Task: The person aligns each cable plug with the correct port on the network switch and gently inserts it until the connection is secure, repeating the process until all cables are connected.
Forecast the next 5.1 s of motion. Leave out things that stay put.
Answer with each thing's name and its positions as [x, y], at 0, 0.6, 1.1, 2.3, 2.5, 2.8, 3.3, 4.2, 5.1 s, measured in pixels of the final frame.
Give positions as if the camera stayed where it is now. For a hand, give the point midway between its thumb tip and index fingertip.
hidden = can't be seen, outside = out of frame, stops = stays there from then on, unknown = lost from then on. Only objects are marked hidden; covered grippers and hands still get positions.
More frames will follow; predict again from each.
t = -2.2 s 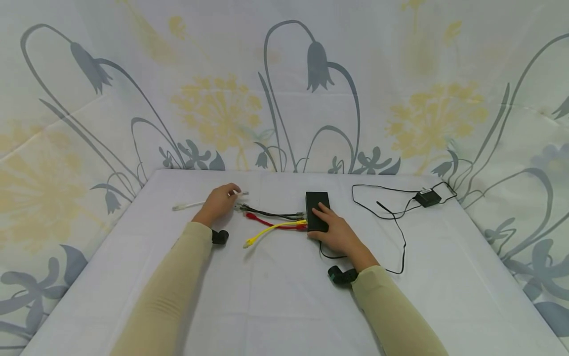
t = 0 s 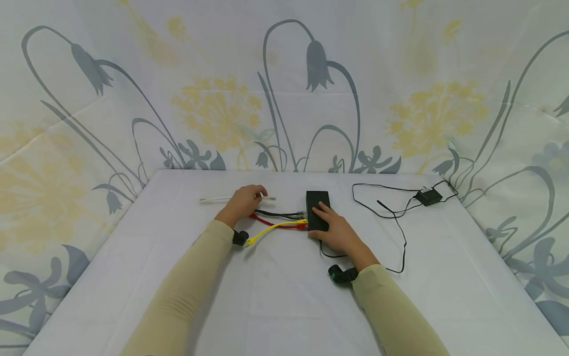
white ethernet cable: [233, 200] [242, 200] [249, 201] [256, 203] [256, 203] [257, 204] [258, 199] [258, 205] [258, 208]
left hand: [268, 197] [277, 199] [283, 201] [292, 204] [293, 204] [293, 204] [294, 201] [298, 206] [299, 208]

